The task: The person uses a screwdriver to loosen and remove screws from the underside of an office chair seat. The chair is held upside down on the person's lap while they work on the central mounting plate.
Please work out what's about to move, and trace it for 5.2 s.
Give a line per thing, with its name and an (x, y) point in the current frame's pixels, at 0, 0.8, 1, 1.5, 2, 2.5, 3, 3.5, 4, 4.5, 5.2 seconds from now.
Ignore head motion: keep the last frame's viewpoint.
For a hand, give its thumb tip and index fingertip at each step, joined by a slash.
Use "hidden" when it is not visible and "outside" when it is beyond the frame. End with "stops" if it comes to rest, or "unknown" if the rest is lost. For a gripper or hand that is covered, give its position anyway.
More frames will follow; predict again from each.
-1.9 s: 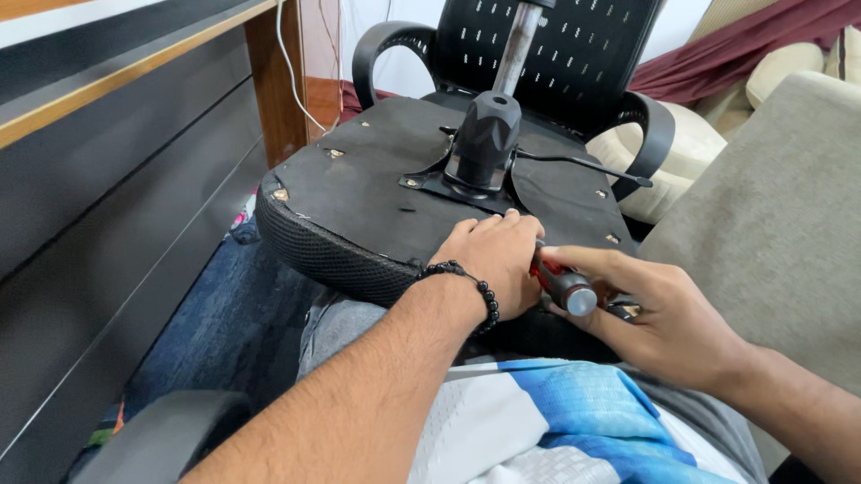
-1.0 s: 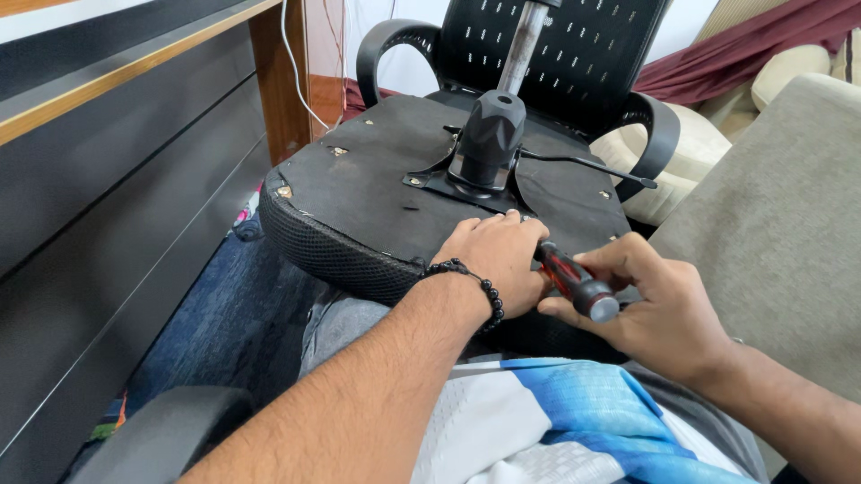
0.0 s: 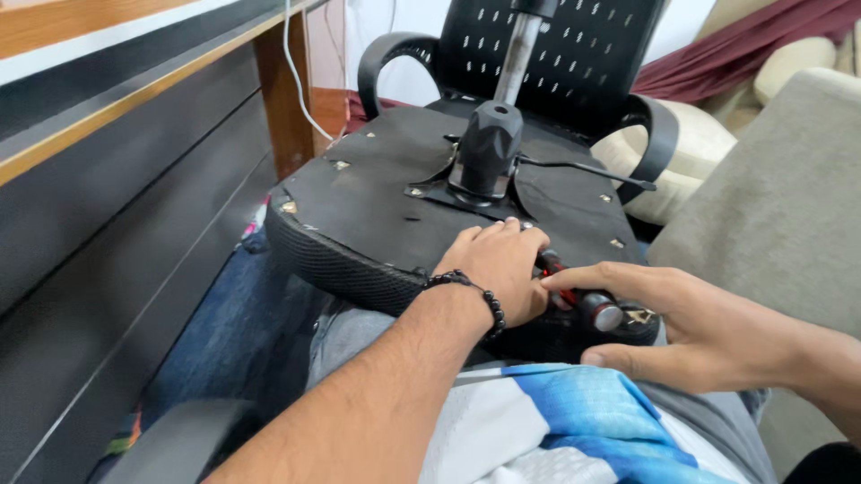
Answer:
red and black screwdriver: (572, 288) (552, 288) (549, 286) (551, 291) (552, 302) (553, 289) (559, 249) (597, 201) (590, 227) (559, 254) (562, 266)
left hand: (541, 291)/(535, 249) (539, 287)/(529, 249) (543, 288)/(527, 249) (540, 292)/(534, 248) (543, 313)/(548, 263) (549, 300)/(542, 261) (529, 252)/(506, 243) (570, 199)/(540, 170) (573, 246)/(524, 224) (532, 257)/(534, 233) (536, 211)/(523, 223)
right hand: (587, 363)/(544, 287) (572, 351)/(551, 270) (556, 349)/(544, 260) (556, 331)/(530, 257) (547, 342)/(539, 280) (559, 342)/(544, 283) (581, 277)/(599, 252) (633, 229)/(650, 227) (623, 253)/(637, 218) (577, 292)/(594, 272) (573, 248)/(561, 259)

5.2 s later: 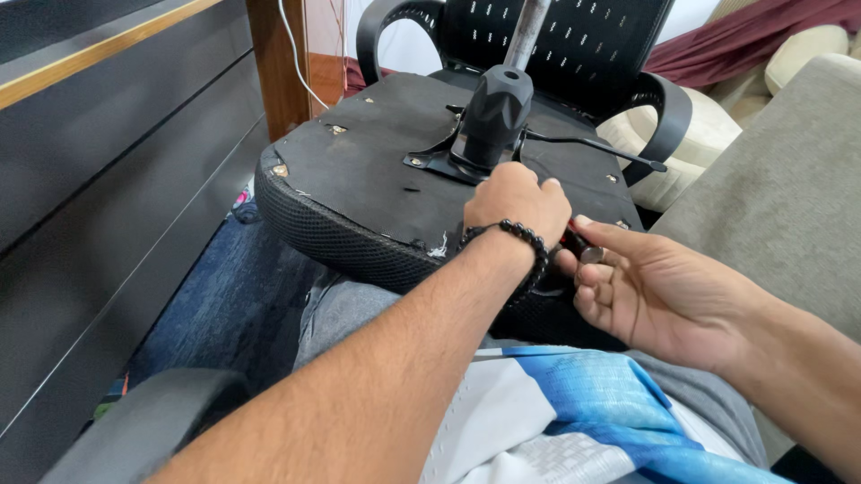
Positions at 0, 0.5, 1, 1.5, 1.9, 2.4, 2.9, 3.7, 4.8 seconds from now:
red and black screwdriver: (574, 242) (560, 220) (545, 230) (535, 231) stops
left hand: (550, 183)/(534, 196) (550, 181)/(526, 199) (559, 189)/(554, 205) (515, 176)/(531, 197) (529, 203)/(537, 196) (528, 201)/(534, 200) (525, 191)/(534, 201) (533, 191)/(540, 211) (540, 198)/(539, 212)
right hand: (589, 223)/(575, 235) (576, 208)/(579, 224) (549, 198)/(534, 254) (554, 269)/(530, 212) (548, 269)/(539, 215) (548, 270)/(534, 214) (546, 269)/(529, 216) (545, 270)/(529, 222) (538, 269)/(532, 221)

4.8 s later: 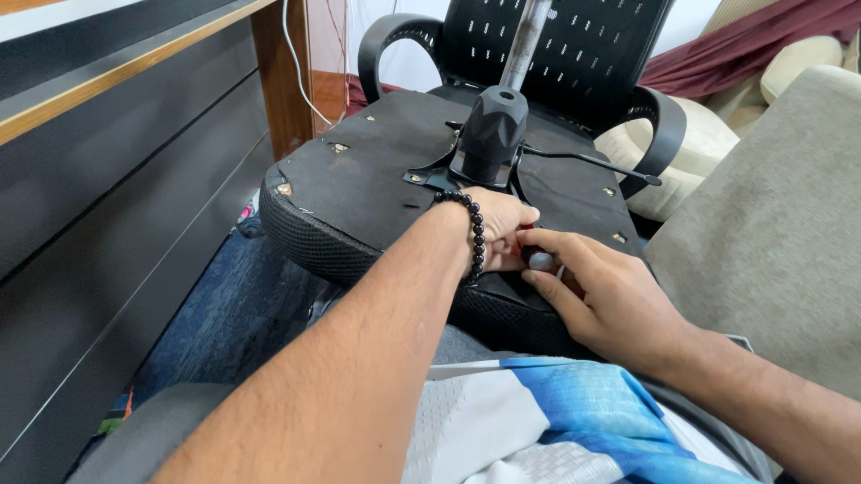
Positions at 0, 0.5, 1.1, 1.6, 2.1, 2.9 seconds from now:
left hand: (536, 213)/(535, 226) (536, 214)/(537, 232) (542, 217)/(522, 233) (533, 212)/(517, 241) stops
right hand: (534, 283)/(526, 236) (538, 280)/(529, 234) (523, 278)/(556, 251) (531, 283)/(553, 235) (528, 283)/(556, 244) (531, 284)/(544, 236)

